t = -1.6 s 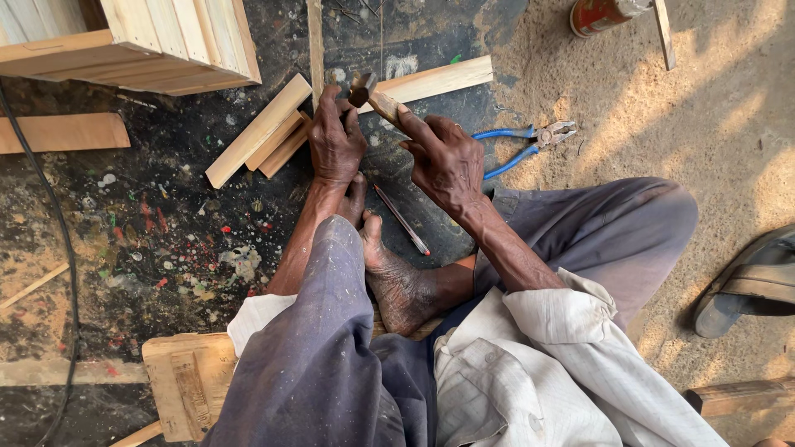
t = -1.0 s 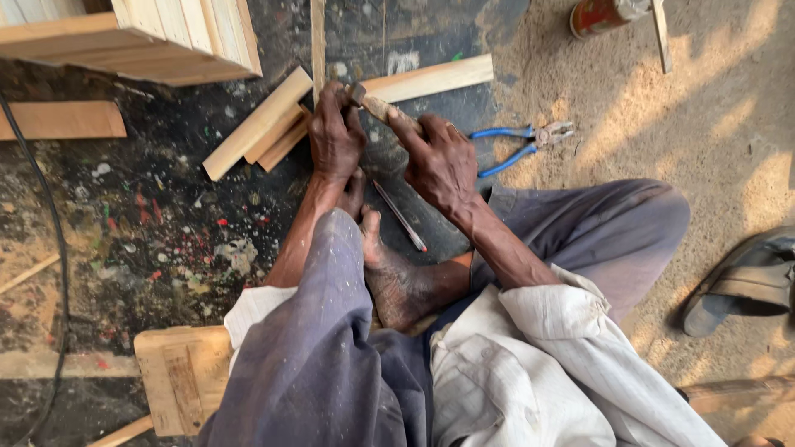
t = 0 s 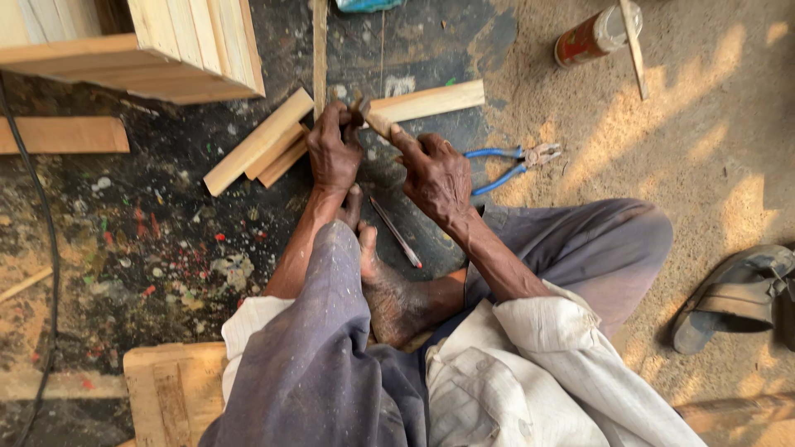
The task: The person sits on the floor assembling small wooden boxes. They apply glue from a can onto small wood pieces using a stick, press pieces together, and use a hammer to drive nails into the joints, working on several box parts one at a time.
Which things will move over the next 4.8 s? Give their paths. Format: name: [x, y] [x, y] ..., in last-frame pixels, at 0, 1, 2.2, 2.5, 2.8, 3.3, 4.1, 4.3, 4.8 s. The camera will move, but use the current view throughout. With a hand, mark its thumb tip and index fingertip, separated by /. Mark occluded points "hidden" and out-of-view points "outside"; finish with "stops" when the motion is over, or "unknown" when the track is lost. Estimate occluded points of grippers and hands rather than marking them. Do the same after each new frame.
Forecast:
wooden-handled hammer: [388, 129] [429, 196] [454, 215] stops
thin wooden glue stick: [634, 43] [634, 43] [761, 45] [792, 54] [740, 37] [724, 29] [725, 39] [723, 38] [759, 58]
short brown wooden piece: [275, 151] [247, 133] [247, 143] [251, 144] [282, 137] [353, 152] stops
left hand: [356, 113]/[347, 91] [252, 161]/[246, 139] [254, 162]/[245, 141] [255, 164]/[240, 138] [293, 163]/[279, 123] [365, 166]/[360, 136] stops
right hand: [403, 157]/[393, 131] [440, 226]/[437, 185] [682, 93]/[674, 92] [673, 86]/[674, 93] [637, 53]/[643, 66] [623, 47]/[634, 58] [629, 58]/[636, 65] [624, 55]/[632, 63] [717, 82]/[706, 89]

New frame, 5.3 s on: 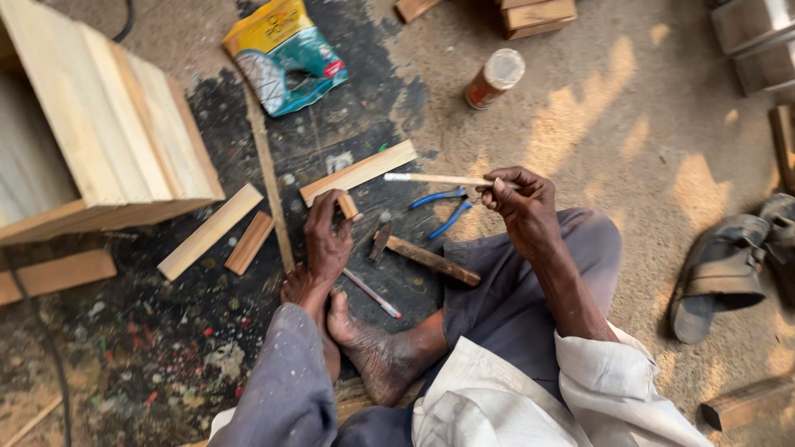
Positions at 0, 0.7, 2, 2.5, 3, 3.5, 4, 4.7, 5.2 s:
thin wooden glue stick: [447, 179] [410, 199] [411, 211] [407, 212] [408, 205] [410, 204] [410, 211] [452, 151] [503, 67]
right hand: [498, 181]/[490, 175] [456, 201]/[450, 193] [446, 211]/[440, 202] [441, 209]/[435, 203] [442, 204]/[437, 198] [443, 201]/[437, 194] [444, 209]/[437, 204] [489, 165]/[485, 158] [524, 85]/[527, 74]

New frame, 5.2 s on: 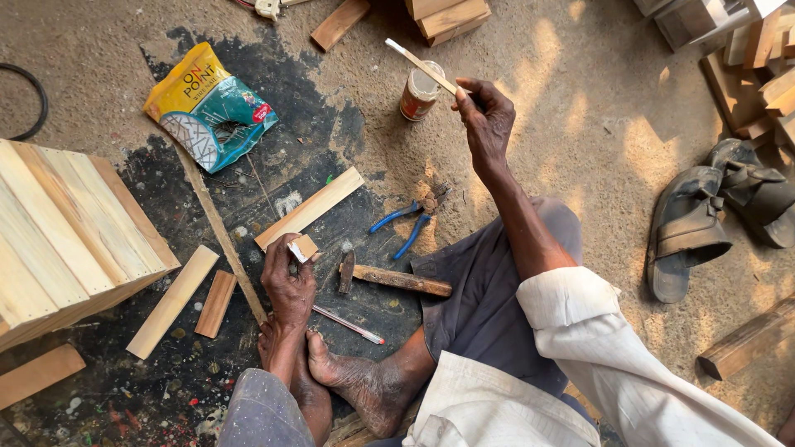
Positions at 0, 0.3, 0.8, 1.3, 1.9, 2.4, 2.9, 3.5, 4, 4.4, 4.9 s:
thin wooden glue stick: [429, 71] [436, 81] [465, 102] stops
long pale wooden slat with nails: [309, 209] [309, 209] [309, 209] [310, 211] [290, 236] [301, 263] [295, 265] [294, 264] [292, 262] [286, 259] [285, 260]
short brown wooden piece: [303, 248] [301, 251] [316, 239] [376, 209] [363, 208] [335, 236] [336, 239] [337, 243] [336, 246] hidden hidden
left hand: [315, 253]/[299, 233] [311, 256]/[298, 234] [322, 246]/[315, 224] [352, 226]/[340, 197] [320, 220]/[312, 195] [334, 256]/[317, 227] [335, 254]/[319, 226] [330, 253]/[317, 227] [329, 252]/[315, 225] [331, 246]/[319, 219] [338, 246]/[324, 214]
right hand: [455, 82]/[456, 71] [479, 86]/[489, 65] [409, 205]/[415, 179] [369, 224]/[367, 197] [375, 217]/[360, 191] [350, 242]/[329, 219] [346, 241]/[325, 222] [344, 240]/[325, 222] [344, 242]/[324, 221] [343, 236]/[325, 215] [352, 234]/[333, 213]

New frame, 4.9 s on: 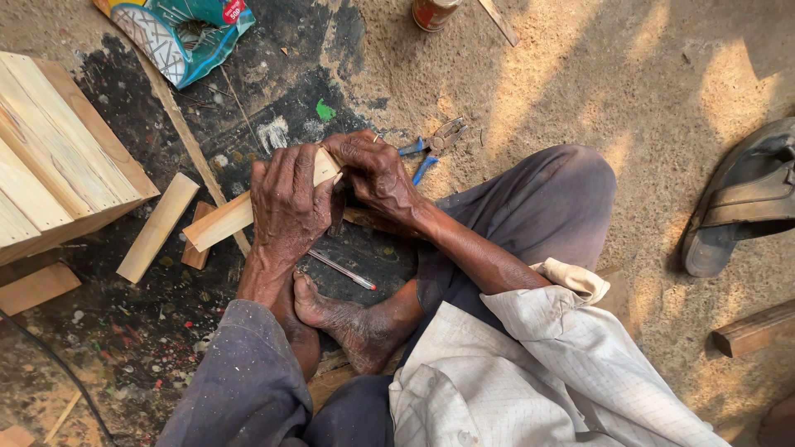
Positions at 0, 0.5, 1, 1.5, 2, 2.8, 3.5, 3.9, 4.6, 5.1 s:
long pale wooden slat with nails: [262, 200] [261, 199] [261, 199] [260, 195] [259, 193] [256, 193] [253, 195] [254, 194] [264, 185] [270, 181]
left hand: [330, 181]/[313, 145] [330, 180]/[315, 143] [332, 179]/[315, 143] [329, 178]/[316, 142] [327, 175]/[314, 142] [320, 178]/[307, 146] [315, 181]/[303, 149] [316, 179]/[304, 146] [337, 169]/[328, 136] [347, 163]/[333, 130]
right hand: [347, 168]/[323, 144] [347, 166]/[320, 143] [347, 167]/[320, 140] [347, 165]/[321, 140] [346, 166]/[322, 138] [339, 181]/[319, 142] [328, 173]/[311, 145] [331, 175]/[314, 146] [373, 172]/[359, 140] [378, 175]/[366, 130]

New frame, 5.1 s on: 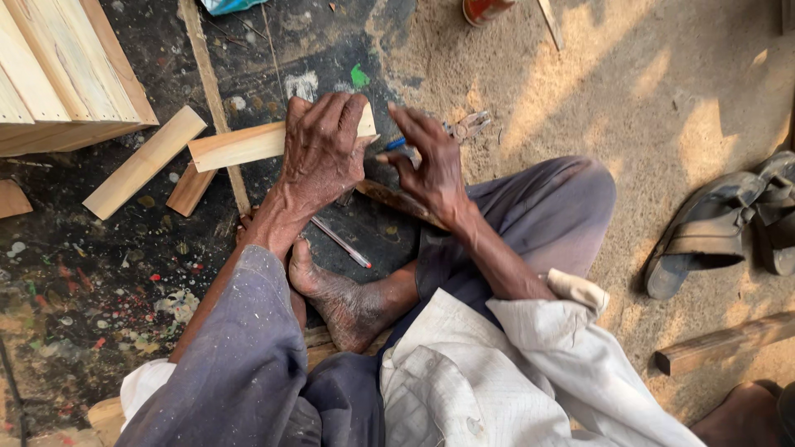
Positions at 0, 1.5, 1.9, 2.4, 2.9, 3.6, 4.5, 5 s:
right hand: [389, 158]/[391, 109] [377, 141]/[356, 100] [374, 139]/[356, 98] [373, 141]/[369, 98] [379, 207]/[374, 171] [372, 131]/[357, 101] [371, 138]/[353, 109] [374, 130]/[355, 98]

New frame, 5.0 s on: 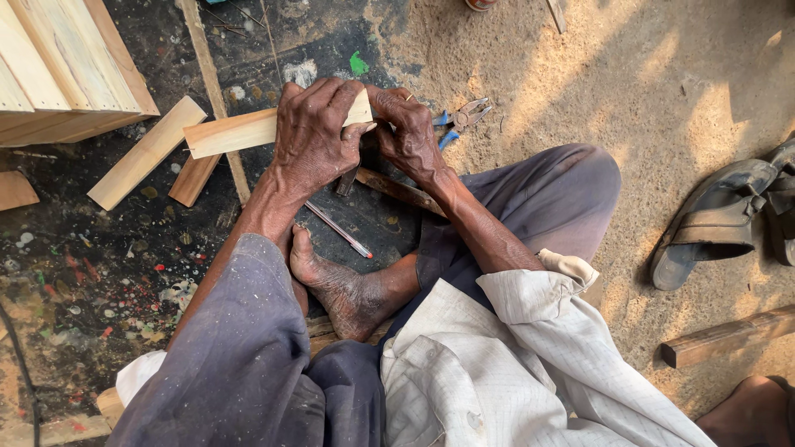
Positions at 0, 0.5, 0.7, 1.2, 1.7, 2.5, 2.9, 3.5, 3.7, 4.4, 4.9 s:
wooden-handled hammer: [391, 187] [391, 187] [391, 187] [396, 183] [450, 136] [420, 191] [426, 193] [425, 195] [427, 195] [421, 172] [415, 138]
left hand: [361, 124]/[359, 90] [360, 123]/[361, 88] [362, 122]/[362, 86] [366, 118]/[364, 83] [370, 118]/[368, 82] [363, 122]/[363, 86] [353, 123]/[357, 89] [347, 126]/[347, 87] [341, 128]/[344, 89] [353, 122]/[357, 86] [353, 125]/[362, 91]
right hand: [376, 120]/[356, 87] [381, 119]/[359, 82] [404, 129]/[386, 82] [410, 201]/[383, 164] [443, 155]/[468, 106] [414, 202]/[398, 166] [392, 160]/[367, 116] [393, 172]/[367, 118] [365, 166]/[356, 123] [417, 198]/[415, 154] [414, 158]/[414, 120]

